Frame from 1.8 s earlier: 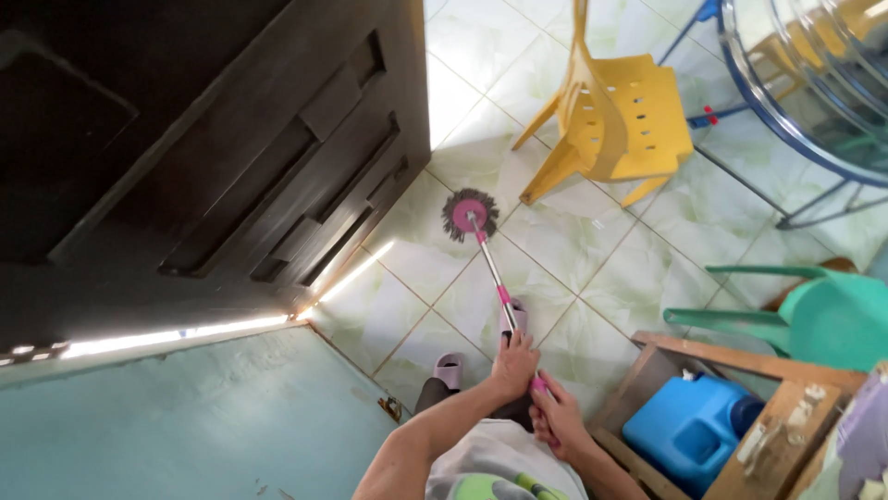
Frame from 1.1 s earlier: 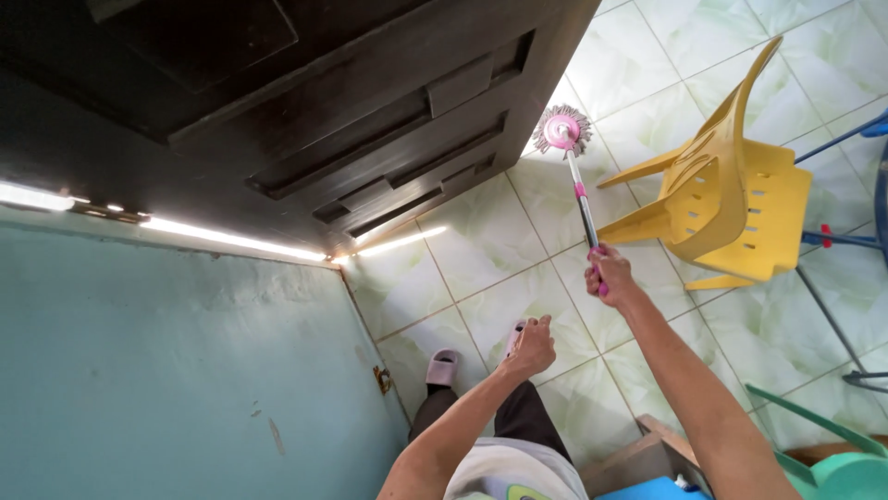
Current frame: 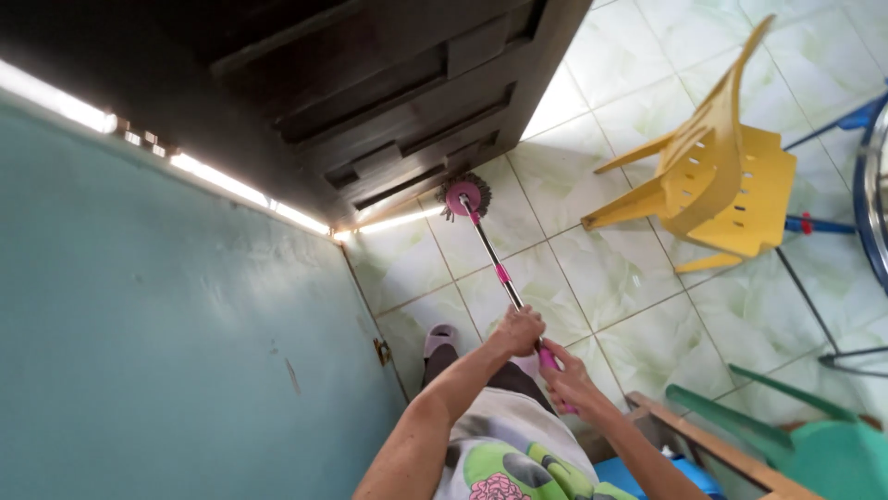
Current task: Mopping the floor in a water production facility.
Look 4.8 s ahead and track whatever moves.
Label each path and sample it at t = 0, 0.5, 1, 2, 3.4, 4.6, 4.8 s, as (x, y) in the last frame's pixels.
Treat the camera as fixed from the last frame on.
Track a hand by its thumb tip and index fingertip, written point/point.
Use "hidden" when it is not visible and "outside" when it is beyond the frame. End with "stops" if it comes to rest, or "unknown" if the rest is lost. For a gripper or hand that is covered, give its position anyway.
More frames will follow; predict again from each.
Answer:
pink spin mop with metal handle: (499, 269) (472, 292) (483, 293) (555, 197) (453, 214) (455, 221) (476, 259)
left hand: (535, 347)/(536, 335) (545, 347)/(542, 335) (562, 317)/(558, 310) (642, 191)/(637, 186) (491, 196)/(488, 204) (491, 201)/(491, 206) (512, 239)/(511, 243)
right hand: (543, 368)/(546, 341) (572, 366)/(555, 339) (597, 322)/(571, 300) (690, 163)/(671, 162) (535, 193)/(540, 193) (535, 203)/(540, 203) (564, 247)/(574, 242)

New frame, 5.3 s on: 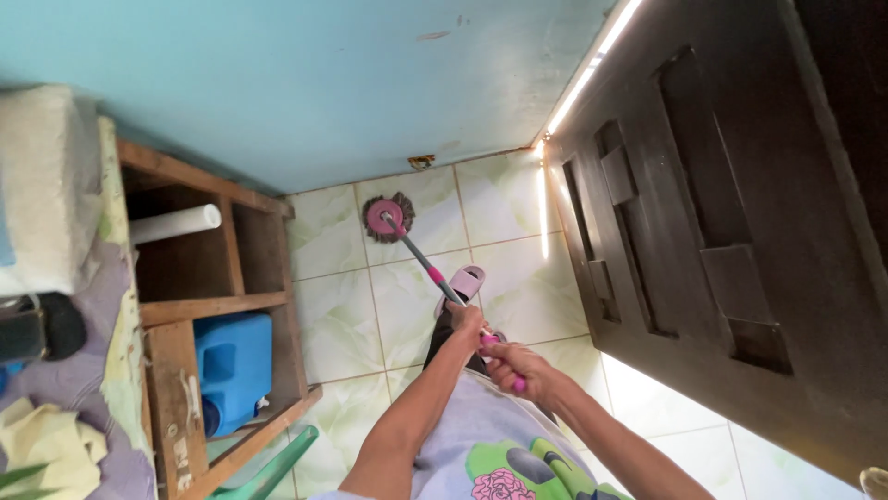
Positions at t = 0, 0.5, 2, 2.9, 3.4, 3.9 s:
pink spin mop with metal handle: (434, 274) (457, 273) (313, 279) (304, 338) (319, 422) (295, 364)
left hand: (474, 308)/(461, 303) (498, 316)/(487, 314) (371, 322)/(365, 310) (361, 375)/(361, 375) (377, 458)/(357, 430) (349, 406)/(319, 384)
right hand: (486, 348)/(484, 356) (492, 367)/(491, 370) (330, 351)/(323, 368) (328, 427)/(333, 427) outside (317, 474)/(325, 456)

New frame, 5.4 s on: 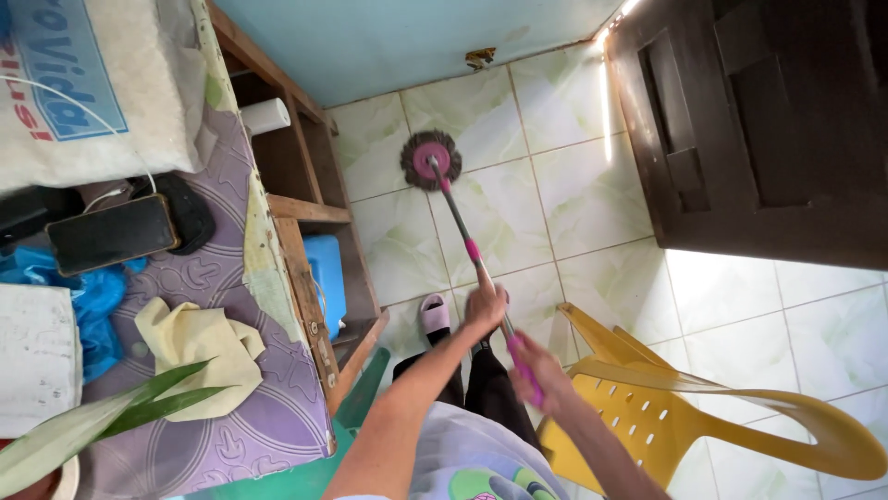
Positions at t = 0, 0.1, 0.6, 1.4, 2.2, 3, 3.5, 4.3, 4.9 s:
pink spin mop with metal handle: (472, 249) (462, 216) (523, 299) (525, 242) (478, 310) (421, 155) (520, 122) (674, 64) (450, 106)
left hand: (500, 284)/(482, 263) (486, 251)/(474, 233) (553, 398)/(562, 360) (543, 313)/(554, 292) (523, 362)/(527, 336) (470, 207)/(471, 181) (561, 177)/(559, 154) (680, 146)/(677, 138) (476, 182)/(468, 176)
right hand: (519, 344)/(512, 330) (509, 300)/(499, 290) (580, 421)/(568, 404) (563, 337)/(557, 321) (552, 390)/(541, 375) (494, 220)/(489, 225) (603, 181)/(605, 191) (708, 147)/(704, 154) (447, 214)/(459, 212)

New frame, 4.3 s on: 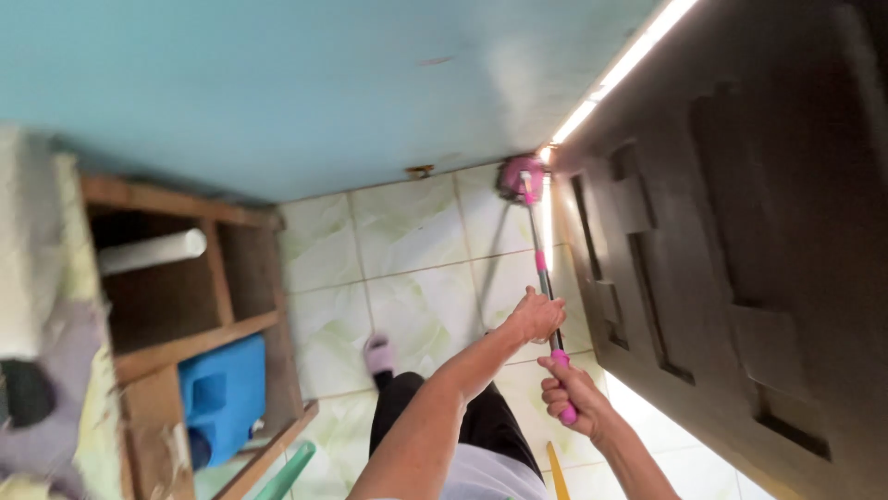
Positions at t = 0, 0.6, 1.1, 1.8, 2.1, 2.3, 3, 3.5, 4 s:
pink spin mop with metal handle: (540, 260) (314, 291) (237, 318) (380, 339) (332, 315) (288, 302) (395, 325) (382, 347) (373, 394)
left hand: (551, 331)/(551, 321) (338, 360)/(331, 352) (278, 374)/(270, 374) (468, 354)/(455, 349) (413, 327)/(399, 315) (367, 308)/(352, 291) (480, 290)/(452, 282) (455, 297)/(432, 294) (426, 343)/(410, 343)
right hand: (549, 360)/(548, 365) (291, 404)/(300, 404) (247, 432)/(254, 428) (471, 389)/(471, 373) (409, 342)/(414, 346) (364, 311)/(373, 314) (479, 292)/(477, 282) (454, 301)/(457, 294) (436, 339)/(429, 334)

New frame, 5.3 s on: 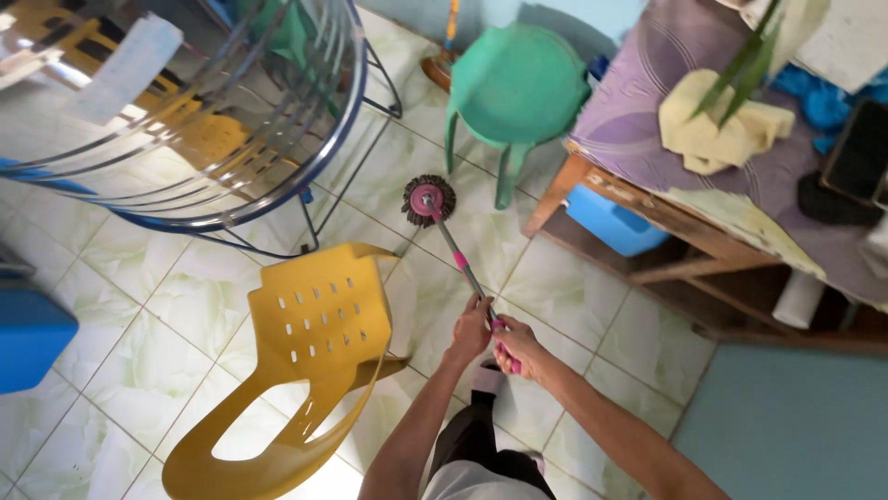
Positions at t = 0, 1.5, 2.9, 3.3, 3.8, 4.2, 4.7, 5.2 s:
pink spin mop with metal handle: (459, 260) (413, 193) (420, 160) (443, 219) (408, 217) (429, 221) (459, 223) (423, 168)
left hand: (486, 322)/(491, 298) (462, 231)/(463, 243) (466, 203)/(467, 217) (505, 254)/(507, 267) (475, 244)/(483, 256) (509, 261)/(510, 266) (525, 280)/(518, 288) (475, 238)/(465, 241)
right hand: (493, 329)/(491, 320) (469, 234)/(457, 232) (467, 203)/(462, 212) (514, 254)/(503, 260) (483, 247)/(470, 252) (506, 252)/(495, 253) (527, 280)/(517, 277) (458, 219)/(452, 217)

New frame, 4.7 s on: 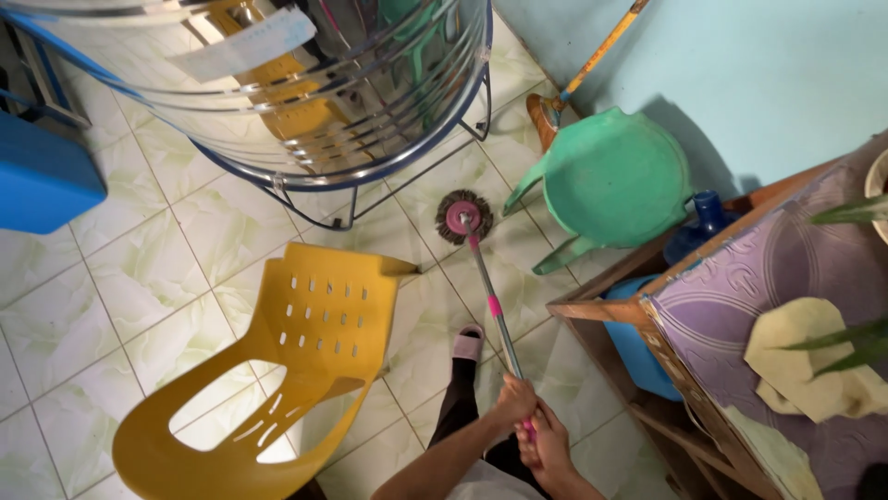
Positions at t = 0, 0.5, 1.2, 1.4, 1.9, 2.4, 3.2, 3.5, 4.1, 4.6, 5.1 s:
pink spin mop with metal handle: (494, 304) (484, 233) (479, 398) (481, 355) (419, 442) (426, 390) outside (339, 499) (489, 463) (403, 495) (464, 484)
left hand: (531, 385)/(520, 389) (501, 317)/(490, 314) (496, 486)/(488, 479) (471, 440)/(474, 435) outside (408, 454)/(399, 453) outside outside outside outside outside
right hand: (535, 411)/(526, 398) (496, 314)/(490, 309) outside (477, 455)/(467, 462) outside (382, 471)/(364, 478) outside (311, 499)/outside (456, 459)/(449, 458) (345, 494)/(327, 496) (404, 486)/(400, 483)

